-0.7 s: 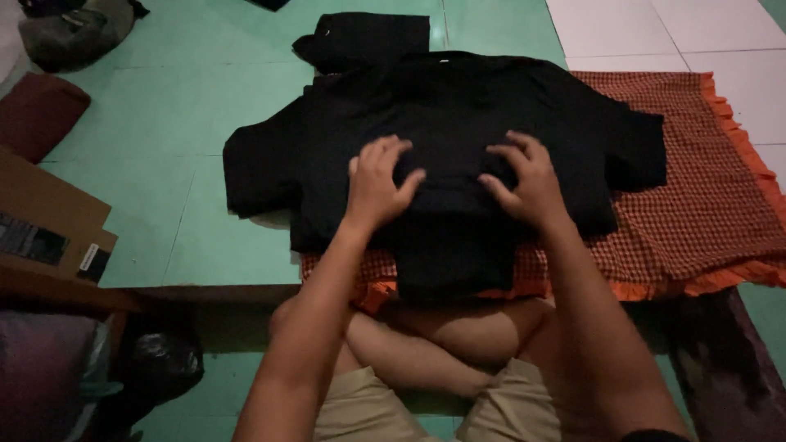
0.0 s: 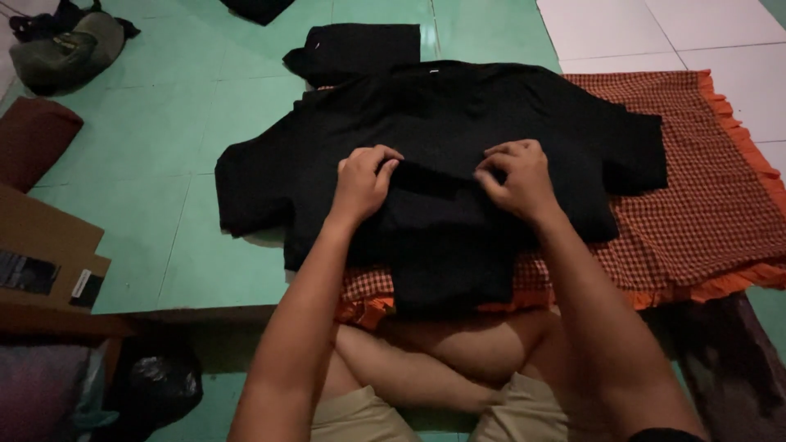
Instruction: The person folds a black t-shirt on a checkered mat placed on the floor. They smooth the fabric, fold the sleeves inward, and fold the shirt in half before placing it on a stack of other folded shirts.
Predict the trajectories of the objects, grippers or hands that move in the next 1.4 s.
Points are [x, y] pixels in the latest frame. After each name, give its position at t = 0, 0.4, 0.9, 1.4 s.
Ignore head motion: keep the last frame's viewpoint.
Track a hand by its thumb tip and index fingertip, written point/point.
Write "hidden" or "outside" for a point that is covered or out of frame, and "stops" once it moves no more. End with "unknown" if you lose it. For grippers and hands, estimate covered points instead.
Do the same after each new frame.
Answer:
black t-shirt: [447, 236] [445, 219] [444, 194] [449, 200]
left hand: [395, 161]/[399, 159] [393, 124]/[402, 122] [378, 70]/[386, 69] [422, 116]/[393, 114]
right hand: [479, 176]/[483, 170] [481, 153]/[476, 146] [488, 88]/[486, 69] [460, 111]/[473, 93]

